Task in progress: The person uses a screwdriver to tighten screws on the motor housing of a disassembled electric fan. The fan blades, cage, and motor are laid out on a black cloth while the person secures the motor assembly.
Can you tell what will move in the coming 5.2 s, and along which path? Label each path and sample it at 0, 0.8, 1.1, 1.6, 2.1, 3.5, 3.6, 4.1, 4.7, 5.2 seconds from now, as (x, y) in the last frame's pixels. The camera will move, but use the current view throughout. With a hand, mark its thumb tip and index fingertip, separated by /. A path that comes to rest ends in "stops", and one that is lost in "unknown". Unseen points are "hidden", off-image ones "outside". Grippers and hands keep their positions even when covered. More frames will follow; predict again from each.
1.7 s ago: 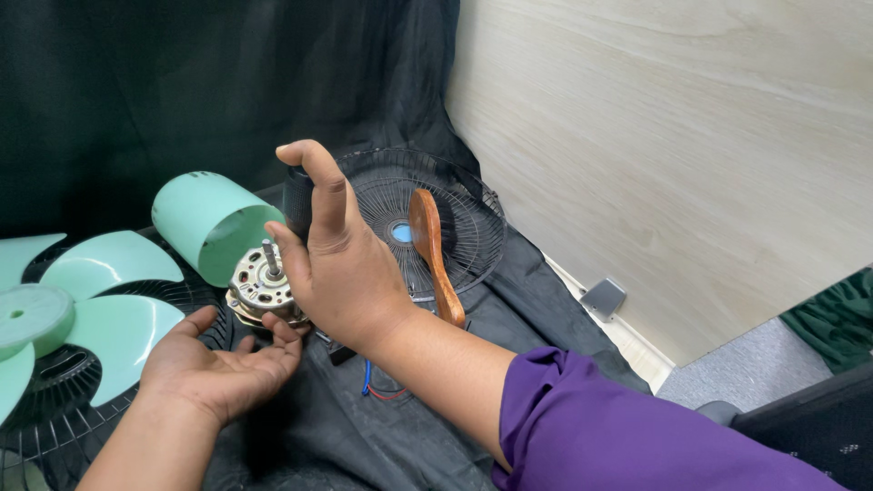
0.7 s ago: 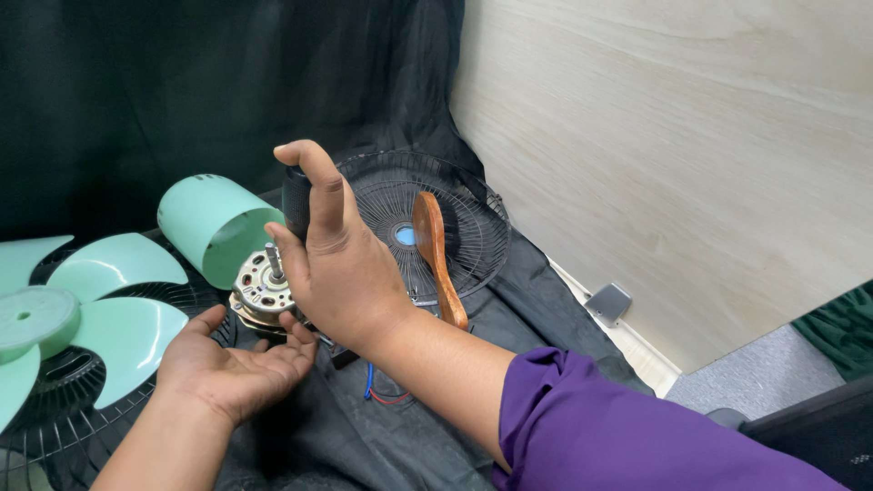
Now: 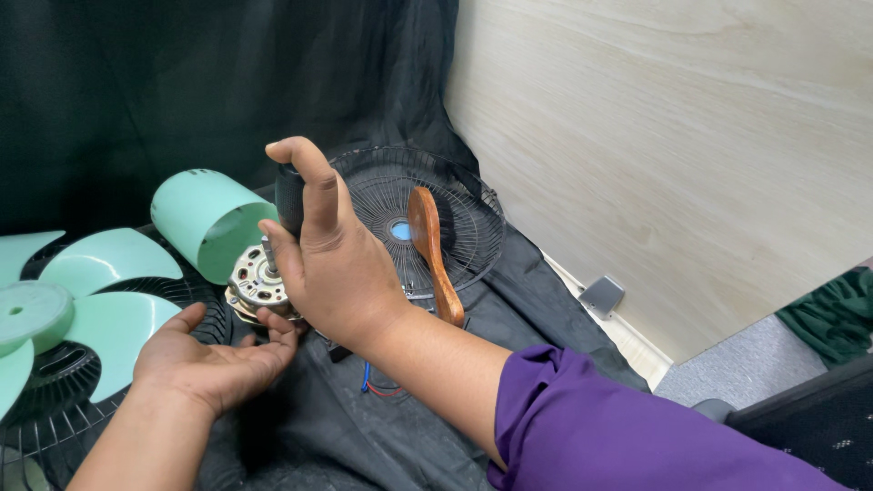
black-handled screwdriver: (291, 211) (281, 207) (280, 212) (283, 212) (283, 212) (276, 210) (279, 211) (273, 214) (271, 212) (258, 223)
left hand: (203, 310)/(268, 316) (221, 304)/(287, 303) (189, 324)/(246, 337) (194, 316)/(257, 331) (192, 308)/(270, 314) (212, 316)/(270, 333) (221, 310)/(287, 317) (213, 313)/(281, 318) (192, 319)/(249, 335) (201, 316)/(277, 318)
right hand: (264, 231)/(292, 147) (261, 231)/(280, 143) (256, 236)/(279, 145) (260, 234)/(282, 146) (260, 233)/(282, 145) (254, 230)/(272, 138) (260, 233)/(274, 144) (252, 232)/(265, 139) (251, 235)/(267, 143) (237, 241)/(239, 149)

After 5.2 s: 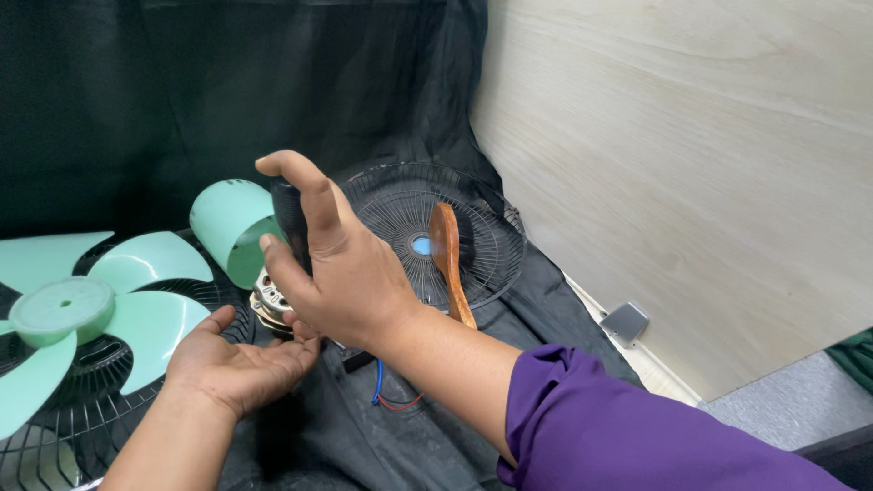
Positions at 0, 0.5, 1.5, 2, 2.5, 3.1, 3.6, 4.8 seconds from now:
black-handled screwdriver: (292, 229) (294, 238) (303, 240) (271, 221) (289, 234) (289, 240) (284, 228) (287, 231)
metal fan motor with wires: (277, 299) (296, 290) (295, 293) (282, 298) (289, 288) stops
left hand: (230, 316)/(301, 322) (234, 318)/(290, 331) (241, 319)/(293, 331) (245, 343)/(285, 331) (247, 343)/(283, 327) stops
right hand: (271, 246)/(279, 160) (254, 199)/(250, 162) (299, 185)/(266, 160) (235, 205)/(224, 179) (245, 182)/(244, 169) (253, 191)/(266, 178) (236, 196)/(258, 186) (282, 181)/(278, 142)

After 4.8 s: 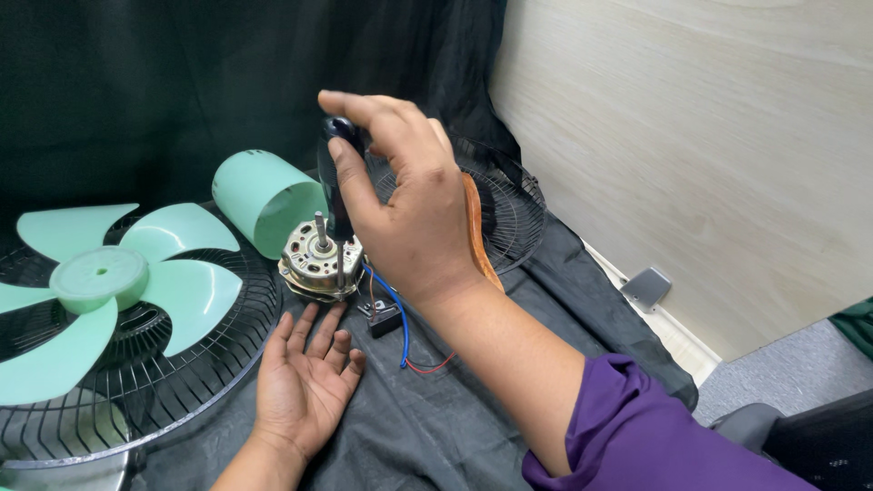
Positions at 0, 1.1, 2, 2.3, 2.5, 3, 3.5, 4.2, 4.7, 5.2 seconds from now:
black-handled screwdriver: (340, 202) (340, 205) (338, 191) (329, 209) (326, 197) (330, 198) (321, 208) (330, 200) (330, 174) (321, 184)
left hand: (288, 315)/(319, 301) (286, 317)/(317, 302) (287, 318)/(317, 304) (286, 318)/(316, 303) (287, 319)/(317, 303) (287, 319)/(317, 305) (288, 319)/(318, 304) (333, 320)/(308, 311) (361, 306)/(303, 306) (338, 310)/(301, 307)
right hand: (335, 149)/(330, 107) (305, 153)/(307, 127) (325, 153)/(308, 124) (296, 158)/(293, 129) (309, 156)/(291, 124) (311, 146)/(300, 112) (309, 146)/(296, 137) (315, 149)/(295, 121) (311, 174)/(308, 130) (308, 207)/(303, 133)

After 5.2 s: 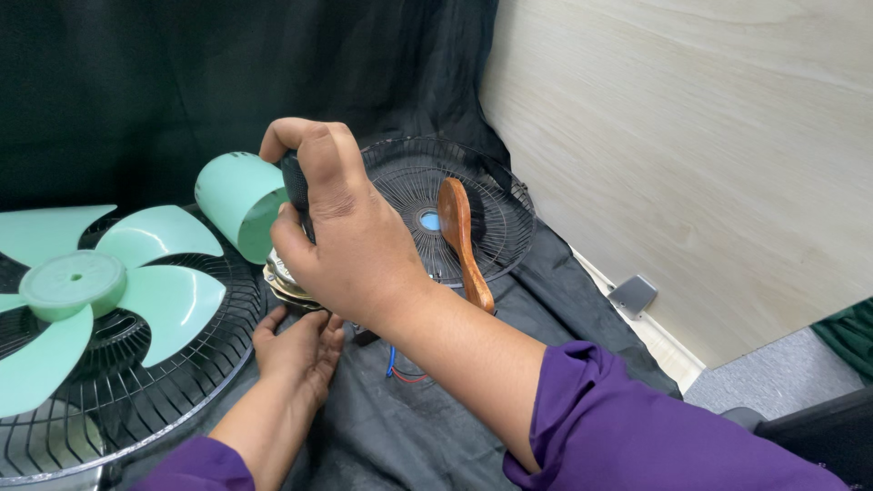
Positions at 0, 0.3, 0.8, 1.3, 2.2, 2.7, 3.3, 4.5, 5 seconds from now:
black-handled screwdriver: (297, 191) (296, 194) (297, 192) (299, 191) (390, 199) (426, 235) (434, 208) (440, 226) (464, 204)
metal fan motor with wires: (292, 280) (292, 280) (290, 280) (291, 279) (308, 262) (310, 261) (310, 256) stops
long silver screw: hidden hidden hidden hidden (327, 298) (329, 290) (345, 190) (337, 274) (370, 314)
left hand: (322, 315)/(285, 312) (288, 306)/(301, 311) (287, 299)/(305, 314) (286, 293)/(306, 311) (321, 305)/(308, 308) (315, 300)/(315, 302) (331, 288)/(297, 302) (348, 296)/(331, 276) (368, 324)/(364, 305)
right hand: (285, 214)/(277, 140) (286, 214)/(276, 143) (284, 211)/(282, 147) (284, 211)/(281, 139) (376, 185)/(409, 115) (432, 213)/(474, 177) (484, 197)/(486, 212) (470, 192)/(512, 178) (505, 203)/(531, 212)

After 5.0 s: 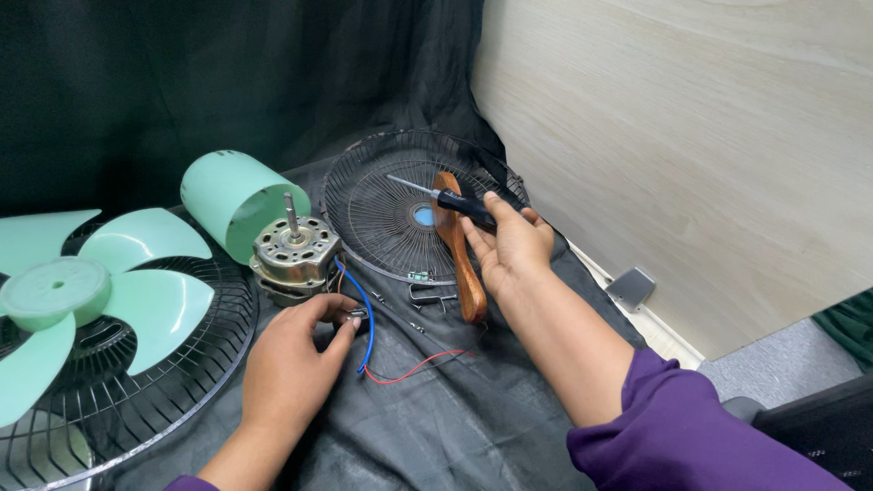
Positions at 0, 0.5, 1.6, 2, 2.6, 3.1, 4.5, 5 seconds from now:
black-handled screwdriver: (452, 202) (436, 229) (428, 230) (428, 231) (432, 232) (431, 231) (406, 189) (345, 214)
metal fan motor with wires: (296, 256) (296, 256) (296, 256) (306, 255) (301, 256) (287, 264) stops
long silver screw: (356, 315) hidden (383, 348) stops
left hand: (352, 326)/(347, 307) (386, 333)/(383, 319) (328, 317)/(287, 287) (298, 224)/(294, 185) (296, 204)/(278, 198) (280, 218)/(255, 216) (321, 310)/(239, 239) (317, 323)/(266, 220)
right hand: (492, 200)/(520, 209) (438, 247)/(450, 224) (429, 254)/(430, 236) (430, 259)/(430, 240) (431, 259)/(433, 240) (431, 259)/(433, 239) (403, 197)/(426, 167) (332, 205)/(367, 124)

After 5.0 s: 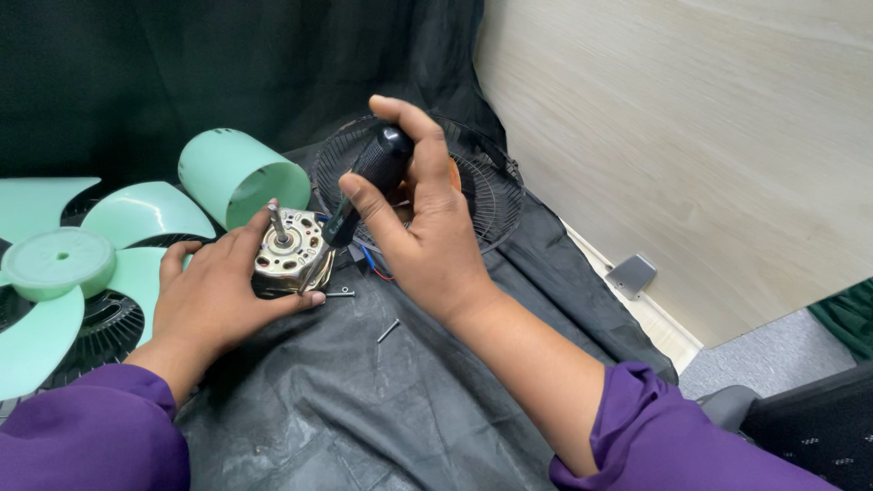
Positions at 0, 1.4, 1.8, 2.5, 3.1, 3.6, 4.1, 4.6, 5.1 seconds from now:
black-handled screwdriver: (357, 195) (329, 198) (312, 198) (297, 195) (306, 196) (298, 195) (280, 192) (275, 203) (302, 197)
left hand: (323, 305)/(270, 201) (312, 302)/(268, 218) (311, 296)/(273, 212) (312, 311)/(267, 216) (296, 304)/(266, 215) (312, 294)/(252, 209) (304, 297)/(256, 213) (304, 300)/(252, 201) (300, 307)/(258, 211)
right hand: (344, 185)/(380, 102) (309, 200)/(335, 121) (283, 179)/(292, 127) (289, 171)/(284, 115) (289, 140)/(276, 104) (284, 142)/(289, 112) (250, 154)/(272, 112) (242, 209)/(258, 126) (275, 222)/(315, 110)

